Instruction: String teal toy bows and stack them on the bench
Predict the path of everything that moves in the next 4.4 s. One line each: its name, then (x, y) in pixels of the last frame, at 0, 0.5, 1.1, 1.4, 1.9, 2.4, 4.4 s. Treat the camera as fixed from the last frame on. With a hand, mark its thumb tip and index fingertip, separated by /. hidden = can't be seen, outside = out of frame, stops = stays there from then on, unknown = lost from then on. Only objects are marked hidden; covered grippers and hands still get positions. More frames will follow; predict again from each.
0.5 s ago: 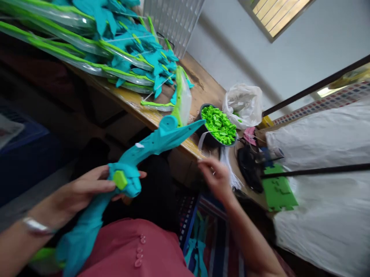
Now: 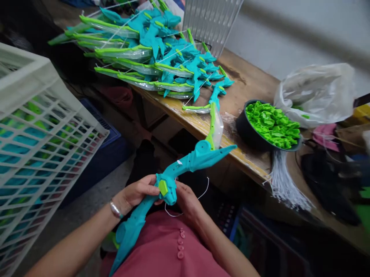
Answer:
teal toy bow: (165, 182) (164, 194) (165, 194) (158, 196) (152, 203) (155, 202) (180, 198)
green plastic cap: (163, 187) (163, 200) (165, 200) (161, 204) (154, 212) (154, 213) hidden
white bow string: (199, 197) (189, 206) (189, 206) (214, 225) (220, 176) (218, 160) (205, 163)
left hand: (159, 193)/(169, 189) (160, 205)/(167, 200) (164, 204)/(168, 199) (161, 204)/(162, 200) (156, 209)/(150, 211) (156, 209)/(152, 210) (117, 162)/(136, 168)
right hand: (172, 183)/(166, 189) (194, 164)/(189, 165) (188, 183)/(192, 190) (240, 177)/(240, 177) (226, 164)/(221, 166) (221, 157)/(216, 160) (206, 163)/(205, 160)

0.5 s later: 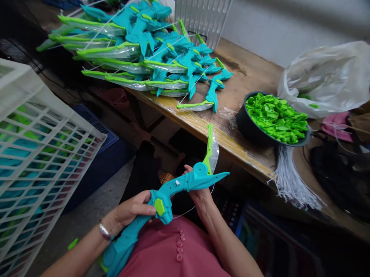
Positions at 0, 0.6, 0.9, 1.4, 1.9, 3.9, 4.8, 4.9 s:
teal toy bow: (160, 200) (162, 200) (154, 202) (149, 209) (151, 209) (174, 207) (186, 224) (187, 224)
green plastic cap: (160, 206) (161, 207) (157, 210) (152, 218) (152, 219) hidden hidden hidden
white bow string: (188, 211) (187, 212) (214, 231) (219, 178) (217, 160) (201, 166) (197, 228) (198, 229)
left hand: (155, 213)/(163, 205) (159, 212)/(165, 204) (157, 211)/(159, 206) (153, 215)/(148, 217) (154, 215)/(150, 216) (104, 172)/(127, 176) (116, 209)/(134, 206) (117, 209)/(135, 206)
right hand: (191, 166)/(187, 166) (185, 188)/(190, 194) (241, 178)/(241, 178) (225, 164)/(220, 167) (220, 157)/(216, 160) (202, 167)/(202, 163) (142, 205)/(131, 212) (143, 205)/(131, 212)

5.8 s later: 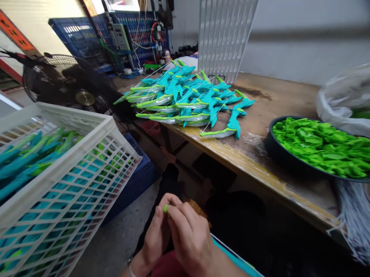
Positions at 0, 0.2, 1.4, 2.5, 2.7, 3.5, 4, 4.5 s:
teal toy bow: (225, 252) (242, 266) (254, 269) (211, 265) (210, 264) (225, 269) (260, 269) (250, 260)
white bow string: (231, 251) (243, 252) (271, 255) (270, 252) (268, 251) (280, 263) (274, 255) (260, 239)
left hand: (159, 204)/(176, 208) (159, 208)/(180, 202) (186, 210)/(188, 215) (184, 203)/(187, 211) (184, 203)/(187, 211) (185, 204)/(188, 211) (192, 200)/(194, 206) (188, 199)/(189, 205)
right hand: (172, 220)/(164, 208) (174, 222)/(167, 215) (191, 217)/(190, 222) (190, 221)/(180, 219) (189, 217)/(183, 219) (190, 214)/(191, 221) (199, 206)/(196, 210) (191, 211)/(193, 217)

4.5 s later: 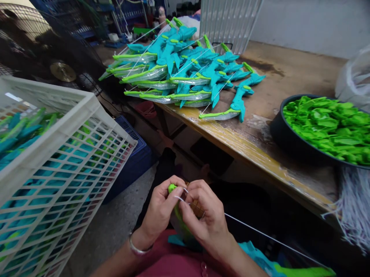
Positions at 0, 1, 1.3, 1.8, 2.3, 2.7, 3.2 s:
teal toy bow: (246, 251) (255, 256) (257, 257) (253, 253) (252, 256) (253, 258) (258, 260)
white bow string: (260, 232) (269, 241) (268, 243) (266, 238) (267, 242) (269, 244) (272, 247)
left hand: (182, 187)/(184, 193) (189, 192)/(187, 202) (190, 197)/(189, 202) (190, 194)/(188, 198) (191, 195)/(188, 203) stops
right hand: (185, 201)/(187, 208) (195, 196)/(191, 200) (194, 204)/(184, 206) (195, 190)/(193, 198) (197, 197)/(190, 198) (201, 198)/(196, 196) (192, 199)/(189, 199)

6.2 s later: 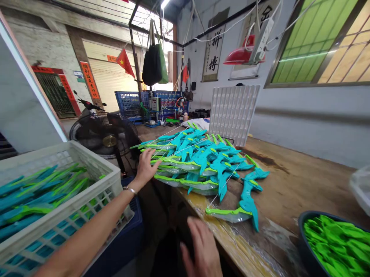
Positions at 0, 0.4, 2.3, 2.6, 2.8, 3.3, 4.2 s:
teal toy bow: (194, 154) (186, 152) hidden hidden hidden hidden hidden
left hand: (162, 160)/(157, 152) (158, 169)/(157, 148) (65, 211)/(70, 201) unknown

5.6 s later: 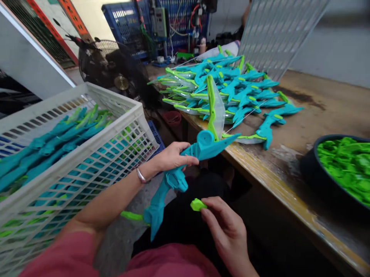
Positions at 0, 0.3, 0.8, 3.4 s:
teal toy bow: (175, 177) (193, 172) (195, 182) (169, 136)
green plastic cap: (198, 205) (200, 188) (197, 193) hidden
left hand: (202, 163)/(192, 159) (228, 151)/(210, 142) (215, 170)/(210, 162) (146, 113)/(179, 118)
right hand: (204, 209)/(200, 204) (211, 195)/(205, 192) (204, 194)/(201, 194) outside

